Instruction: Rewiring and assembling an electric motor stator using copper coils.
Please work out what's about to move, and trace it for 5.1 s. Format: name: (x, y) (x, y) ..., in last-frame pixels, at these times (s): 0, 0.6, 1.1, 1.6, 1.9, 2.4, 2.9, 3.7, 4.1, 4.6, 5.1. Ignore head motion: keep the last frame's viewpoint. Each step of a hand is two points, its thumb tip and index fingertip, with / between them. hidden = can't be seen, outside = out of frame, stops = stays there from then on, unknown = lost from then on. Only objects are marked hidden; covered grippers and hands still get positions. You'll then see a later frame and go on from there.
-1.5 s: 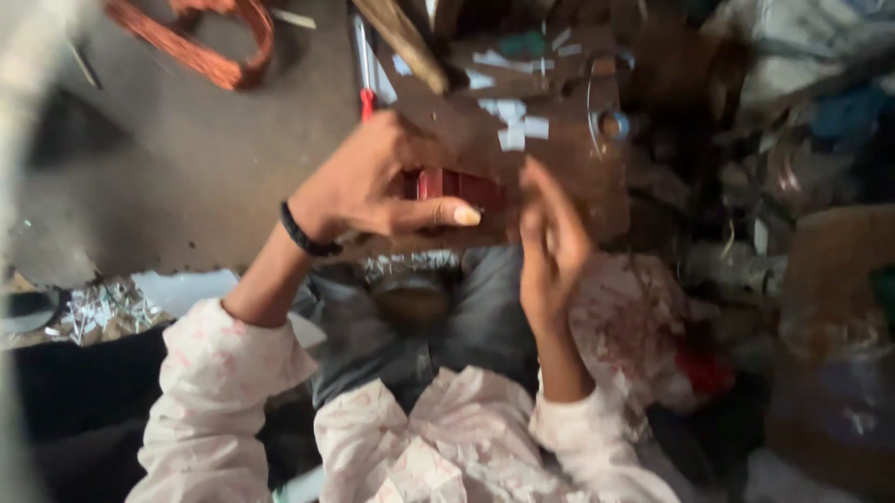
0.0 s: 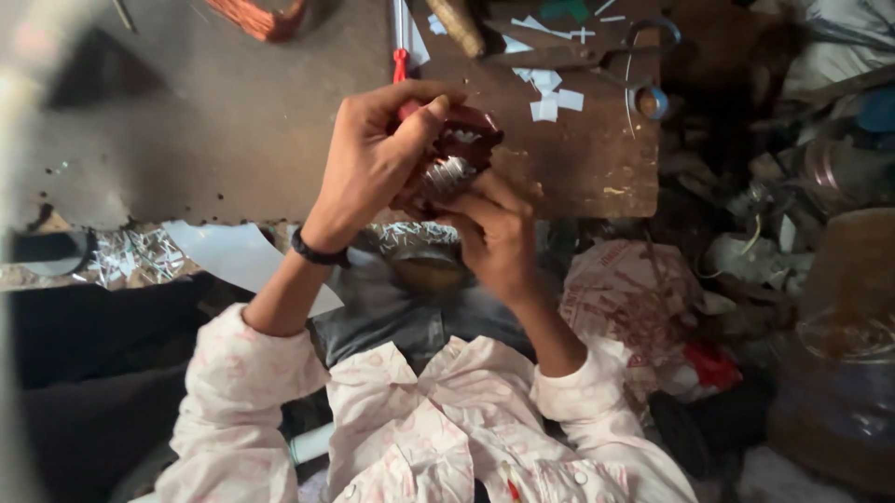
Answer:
red motor stator with copper coils: (450, 156) (443, 145) (471, 156) (461, 150) (458, 166) (468, 177) (492, 162) (455, 172) (451, 173) (461, 165) (466, 148)
red-handled screwdriver: (400, 46) (400, 46) (400, 46) (400, 46) (400, 46) (400, 52) (664, 69) (472, 240) (466, 238) (492, 240) (518, 242)
left hand: (438, 102)/(465, 98) (431, 94)/(455, 86) (485, 238)/(451, 165) (498, 239)/(443, 198) (436, 127)/(434, 99) (481, 178)/(452, 114) (528, 176)/(471, 82) (467, 177)/(447, 127) (464, 180)/(443, 126) (468, 183)/(463, 130) (491, 110)/(476, 89)
right hand: (445, 208)/(440, 197) (553, 186)/(548, 131) (483, 205)/(480, 165) (468, 228)/(480, 172) (506, 227)/(504, 208) (388, 71)/(393, 54) (647, 25)/(629, 14) (478, 263)/(471, 232) (472, 256)/(467, 228) (448, 224)/(452, 205) (518, 255)/(515, 242)

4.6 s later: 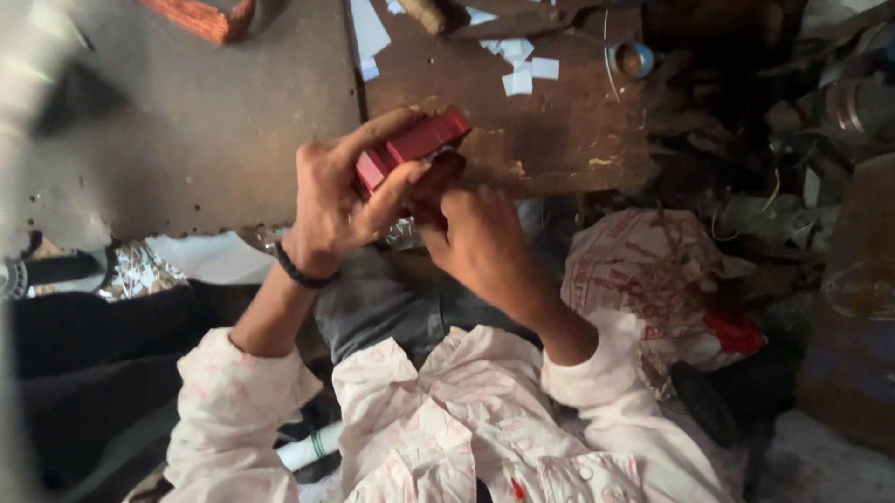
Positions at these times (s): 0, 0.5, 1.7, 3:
red motor stator with copper coils: (413, 154) (420, 135) (437, 127) (382, 155)
red-handled screwdriver: (464, 228) (491, 227) hidden (467, 212)
left hand: (421, 172)/(411, 115) (438, 90)/(425, 69) (472, 115)/(452, 90) (375, 137)/(369, 83)
right hand: (419, 216)/(420, 196) (496, 241)/(491, 228) (447, 191)/(452, 169) (491, 221)/(489, 216)

